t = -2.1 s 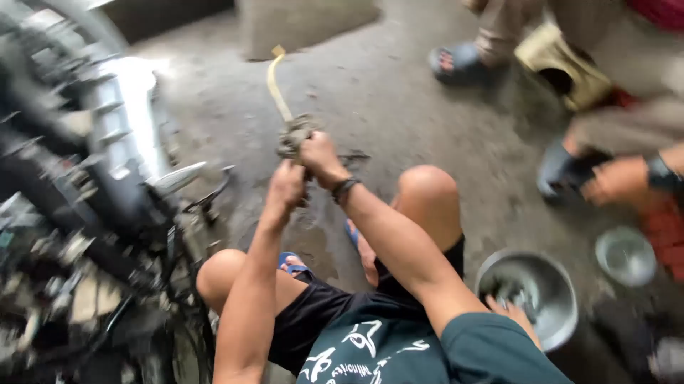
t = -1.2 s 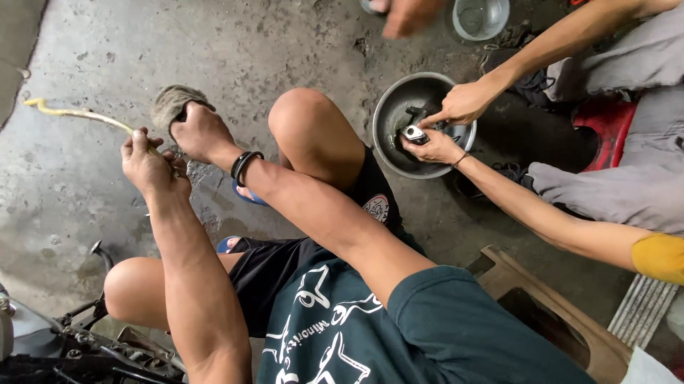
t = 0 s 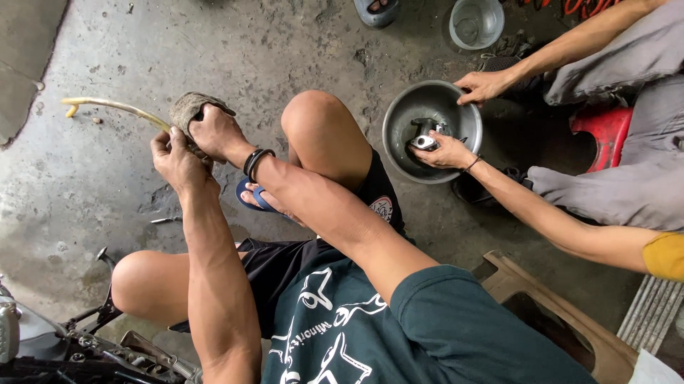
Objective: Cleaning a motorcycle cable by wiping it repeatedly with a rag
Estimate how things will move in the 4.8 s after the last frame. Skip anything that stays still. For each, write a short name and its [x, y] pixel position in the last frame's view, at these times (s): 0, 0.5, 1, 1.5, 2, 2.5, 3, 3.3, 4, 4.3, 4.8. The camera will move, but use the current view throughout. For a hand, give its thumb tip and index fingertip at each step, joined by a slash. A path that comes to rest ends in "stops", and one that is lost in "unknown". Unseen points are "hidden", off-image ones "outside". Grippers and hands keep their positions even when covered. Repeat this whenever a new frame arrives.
yellowish cable: [137, 111] [141, 110] [140, 109] [141, 110] [141, 110] [143, 105] [179, 72] [139, 97] [160, 85] [164, 92] [160, 94]
dirty gray rag: [195, 109] [196, 108] [195, 109] [196, 112] [194, 114] [189, 121] [193, 101] [148, 113] [198, 130] [196, 129] [196, 137]
left hand: [172, 128]/[174, 129] [178, 129]/[182, 131] [179, 132]/[183, 132] [182, 135]/[186, 134] [182, 134]/[185, 133] [184, 136]/[187, 138] [199, 128]/[201, 132] [168, 163]/[165, 163] [156, 143]/[168, 148] [174, 147]/[179, 155] [180, 153]/[184, 159]
right hand: [186, 124]/[196, 120] [186, 125]/[196, 122] [186, 125]/[196, 124] [188, 127]/[198, 125] [187, 127]/[197, 125] [190, 130]/[195, 132] [183, 85]/[177, 103] [139, 93]/[144, 99] [195, 124]/[190, 129] [195, 134]/[193, 139] [191, 129]/[191, 137]

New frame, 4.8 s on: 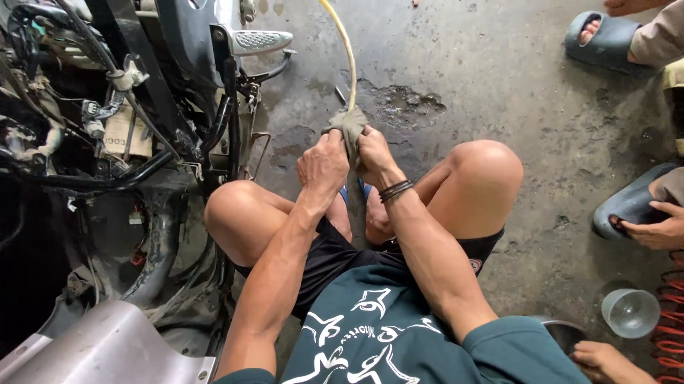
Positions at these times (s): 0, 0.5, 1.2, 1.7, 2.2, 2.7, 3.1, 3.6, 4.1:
yellowish cable: [353, 80] [354, 79] [352, 78] [355, 80] [363, 81] [363, 79] [367, 78] [366, 75] [356, 76]
dirty gray rag: [348, 127] [353, 124] [353, 116] [356, 121] [357, 124] [357, 118] [361, 117] [361, 110] [377, 102]
right hand: [351, 119]/[342, 124] [352, 122]/[348, 126] [348, 107]/[340, 116] [351, 122]/[349, 127] [350, 132]/[349, 135] [360, 118]/[354, 128] [368, 110]/[358, 129] [360, 105]/[358, 122] [394, 90]/[374, 98]

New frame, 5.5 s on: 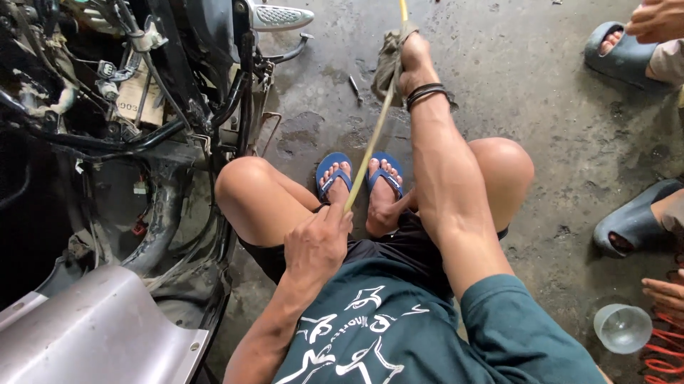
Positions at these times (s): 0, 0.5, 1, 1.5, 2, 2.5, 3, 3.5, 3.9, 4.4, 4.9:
yellowish cable: [385, 110] [401, 104] [378, 47] [360, 59] [353, 59] [360, 59] [362, 69] [360, 72] [364, 73] [360, 78] [348, 80]
dirty gray rag: [388, 64] [411, 38] [359, 100] [353, 110] [358, 104] [387, 99] [366, 115] [360, 119] [365, 110] [365, 123] [358, 115]
left hand: [349, 217]/[341, 182] [372, 192]/[360, 184] [346, 135]/[338, 131] [347, 145]/[335, 139] [346, 138]/[336, 139] [347, 139]/[341, 134] [364, 151]/[358, 149] [360, 137]/[350, 145] [366, 144]/[355, 150] [358, 139]/[349, 146] [371, 144]/[361, 146]
right hand: [402, 26]/[390, 41] outside/[418, 7] [354, 108]/[350, 100] [349, 120]/[345, 115] [345, 111]/[349, 122] [376, 88]/[372, 90] [369, 99]/[363, 119] [356, 115]/[359, 120] [373, 83]/[355, 102] [354, 113]/[354, 118] [367, 96]/[360, 114]

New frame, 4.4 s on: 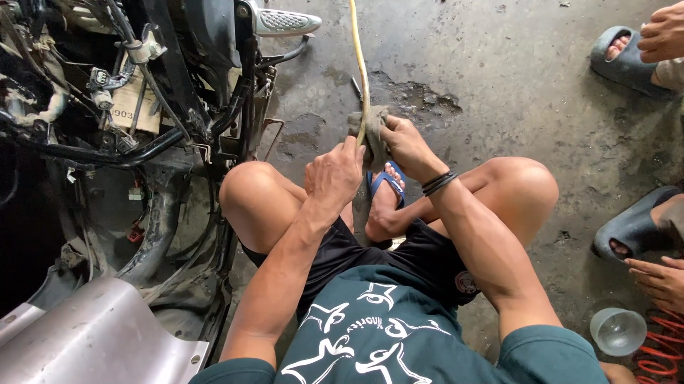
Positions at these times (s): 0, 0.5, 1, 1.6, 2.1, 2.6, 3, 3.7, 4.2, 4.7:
yellowish cable: [366, 85] [352, 86] [345, 96] [336, 92] [339, 103] [345, 67] [352, 60] [367, 57] [347, 61] [338, 66]
dirty gray rag: [370, 132] [362, 122] [399, 113] [273, 46] [279, 33] stops
small metal blade: [356, 87] [356, 87] [356, 87] [356, 87] [356, 87] [356, 87] [370, 84] [417, 72] [334, 121] [319, 121]
left hand: [363, 149]/[353, 155] [376, 152]/[365, 154] [347, 158]/[342, 157] [340, 158]/[335, 157] [341, 167]/[334, 167] [347, 157]/[344, 156] [350, 154]/[347, 143] [330, 126]/[331, 131] [294, 129]/[290, 129] [298, 135]/[288, 133]
right hand: [359, 121]/[359, 127] [371, 102]/[364, 121] [399, 112]/[400, 111] outside/[346, 7] [379, 12]/[388, 14] [355, 86]/[363, 85] [362, 82]/[366, 84] [418, 71]/[419, 57] [345, 129]/[343, 121] [325, 130]/[323, 123]

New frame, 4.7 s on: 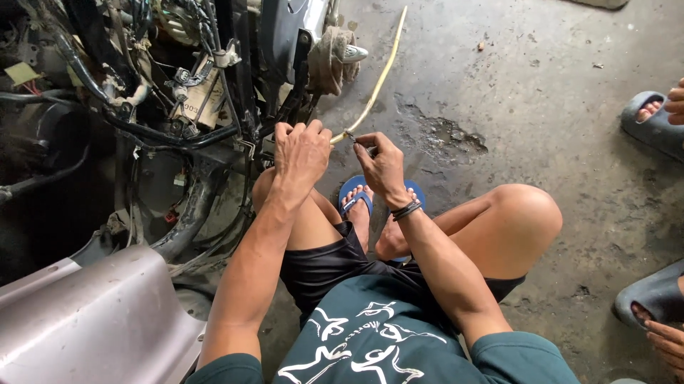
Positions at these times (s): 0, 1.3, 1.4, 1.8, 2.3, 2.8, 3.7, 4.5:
small metal blade: [352, 138] [356, 133] [350, 138] [355, 136] [350, 139] [352, 140] [371, 130] [372, 130]
right hand: [356, 146]/[355, 140] [357, 144]/[358, 142] [355, 146]/[357, 143] [357, 146]/[358, 142] [357, 146]/[357, 142] [362, 144]/[359, 146] [373, 137]/[375, 142] [377, 134]/[378, 134]

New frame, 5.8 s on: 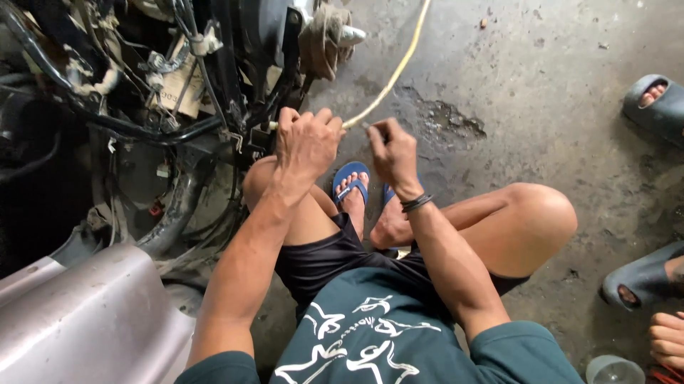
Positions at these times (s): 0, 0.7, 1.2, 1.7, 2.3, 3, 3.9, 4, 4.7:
small metal blade: [366, 126] [377, 112] [372, 124] [389, 114] [377, 119] [384, 112] [394, 97] [385, 105] [392, 91]
right hand: [371, 130]/[373, 134] [379, 119]/[378, 123] [377, 122]/[376, 127] [395, 121]/[393, 123] [379, 124]/[379, 127] [388, 112]/[387, 116] [395, 105]/[393, 110] [390, 106]/[391, 110] [394, 97]/[394, 102]

